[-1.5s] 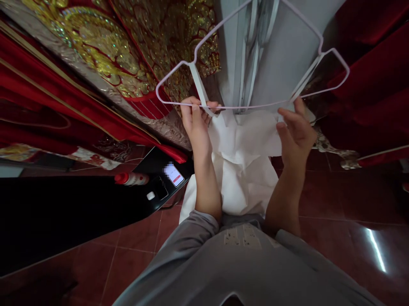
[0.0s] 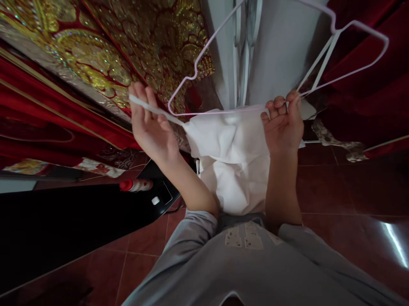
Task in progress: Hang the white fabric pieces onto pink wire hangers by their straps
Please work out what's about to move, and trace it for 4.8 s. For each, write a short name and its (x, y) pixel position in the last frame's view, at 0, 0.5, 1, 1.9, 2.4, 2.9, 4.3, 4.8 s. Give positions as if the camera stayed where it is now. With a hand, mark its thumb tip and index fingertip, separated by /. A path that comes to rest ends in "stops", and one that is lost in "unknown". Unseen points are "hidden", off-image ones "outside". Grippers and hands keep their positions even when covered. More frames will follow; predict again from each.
pink wire hanger: (273, 64) (255, 67) (252, 67) (252, 64) (272, 57) (279, 57) (283, 57) (248, 65)
white strappy dress: (231, 162) (237, 166) (242, 164) (241, 157) (242, 167) (239, 166) (239, 166) (239, 161)
left hand: (131, 108)/(131, 92) (189, 100)/(199, 108) (192, 102)/(200, 110) (189, 100)/(199, 109) (199, 105)/(206, 107) (178, 114)/(177, 106) (187, 100)/(197, 111) (171, 101)/(181, 111)
right hand: (299, 92)/(286, 103) (290, 96)/(280, 103) (296, 99)/(295, 100) unknown

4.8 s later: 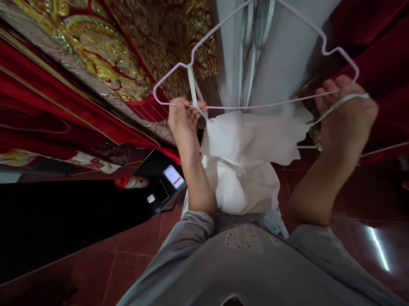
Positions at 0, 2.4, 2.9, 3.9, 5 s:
pink wire hanger: (257, 68) (261, 66) (265, 70) (252, 68) (266, 68)
left hand: (177, 97)/(187, 108) (182, 99)/(192, 109) (214, 113)/(217, 122) (189, 93)/(208, 107) (202, 95)/(209, 111)
right hand: (345, 85)/(339, 82) (261, 96)/(252, 98) (250, 103)/(241, 113) (327, 81)/(301, 89) unknown

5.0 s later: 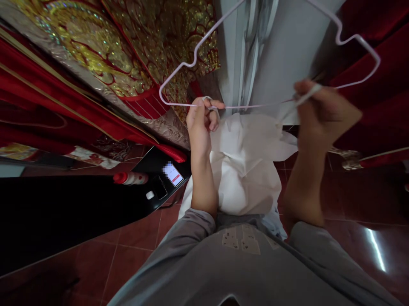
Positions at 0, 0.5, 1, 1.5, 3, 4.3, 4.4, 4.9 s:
pink wire hanger: (268, 63) (268, 64) (268, 64) (270, 63) (262, 62) (265, 60) (261, 60) (247, 60)
white strappy dress: (244, 163) (240, 165) (236, 165) (237, 164) (241, 162) (236, 163) (236, 163) (241, 163)
left hand: (200, 92)/(207, 108) (186, 111)/(184, 102) (175, 96)/(171, 86) (191, 76)/(181, 91) (199, 95)/(198, 100) (166, 102)/(174, 98) (191, 98)/(201, 101) (191, 89)/(202, 104)

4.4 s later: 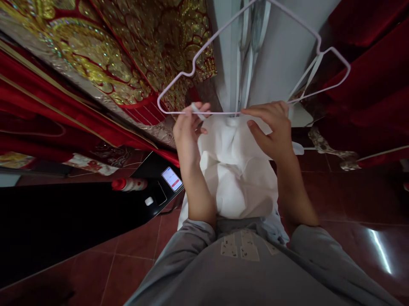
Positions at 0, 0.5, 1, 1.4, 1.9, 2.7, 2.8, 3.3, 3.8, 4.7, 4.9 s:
pink wire hanger: (256, 68) (242, 68) (241, 66) (250, 63) (245, 67) (269, 67) (271, 66) (272, 67) (268, 67) (257, 66) (251, 69)
white strappy dress: (235, 167) (240, 167) (240, 168) (243, 164) (242, 165) (234, 168) (232, 169) (234, 168) (239, 168) (240, 167) (236, 169)
left hand: (189, 105)/(199, 107) (189, 97)/(200, 110) (186, 98)/(198, 112) (190, 100)/(201, 113) (191, 101)/(201, 113) (165, 111)/(164, 117) (174, 113)/(166, 109) (195, 81)/(187, 83) (188, 102)/(200, 115) (181, 100)/(190, 114) (181, 102)/(190, 114)
right hand: (248, 123)/(239, 115) (311, 94)/(309, 84) (299, 77)/(305, 68) outside/(353, 47) (384, 65)/outside (263, 112)/(271, 83) (263, 112)/(274, 82) (259, 114)/(268, 86) (290, 109)/(317, 76) (311, 89)/(307, 82) (242, 125)/(238, 115)

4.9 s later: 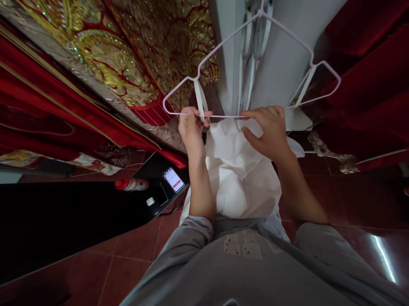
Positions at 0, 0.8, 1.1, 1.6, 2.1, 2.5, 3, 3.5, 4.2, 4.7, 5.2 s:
pink wire hanger: (254, 75) (256, 73) (259, 73) (258, 75) (256, 75) (248, 73) (249, 72) (260, 73) (280, 80) (281, 77) (274, 80)
white strappy dress: (238, 168) (236, 167) (233, 166) (233, 167) (235, 167) (240, 167) (244, 166) (246, 167) (239, 166) stops
left hand: (187, 104)/(196, 116) (160, 63)/(190, 60) (153, 84)/(162, 88) (182, 107)/(181, 118) (196, 111)/(200, 108) (188, 102)/(200, 100) (181, 100)/(199, 111) (191, 95)/(203, 114) (179, 110)/(178, 105) (192, 93)/(190, 93) (183, 84)/(187, 88)
right hand: (244, 127)/(241, 117) (243, 124)/(234, 116) (247, 122)/(237, 116) (245, 124)/(237, 115) (244, 124)/(235, 114) (282, 105)/(276, 99) (311, 82)/(308, 71) (312, 94)/(308, 96) (272, 107)/(266, 109) (268, 105)/(266, 111) (261, 106)/(259, 113)

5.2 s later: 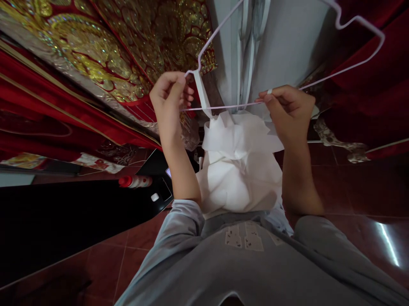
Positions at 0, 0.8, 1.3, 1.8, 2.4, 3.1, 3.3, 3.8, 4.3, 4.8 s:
pink wire hanger: (275, 63) (249, 56) (248, 58) (248, 58) (260, 62) (257, 61) (255, 58) (249, 59) (249, 56) (248, 61)
white strappy dress: (238, 162) (240, 159) (241, 158) (240, 160) (236, 163) (237, 163) (235, 160) (236, 163) (246, 163) (248, 158)
left hand: (175, 75)/(179, 80) (161, 90)/(173, 97) (158, 90)/(171, 97) (163, 87)/(173, 97) (166, 95)/(179, 97) (175, 88)/(192, 84) (131, 77)/(149, 63) (194, 102)/(189, 95) (205, 96)/(209, 105) (203, 97)/(208, 106)
right hand: (262, 94)/(260, 102) (352, 61)/(359, 53) (339, 43)/(333, 55) (308, 60)/(320, 41) (245, 114)/(243, 107) (244, 116)/(239, 105) (243, 118)/(239, 106) (239, 123)/(233, 105) (305, 96)/(313, 74) (383, 46)/outside

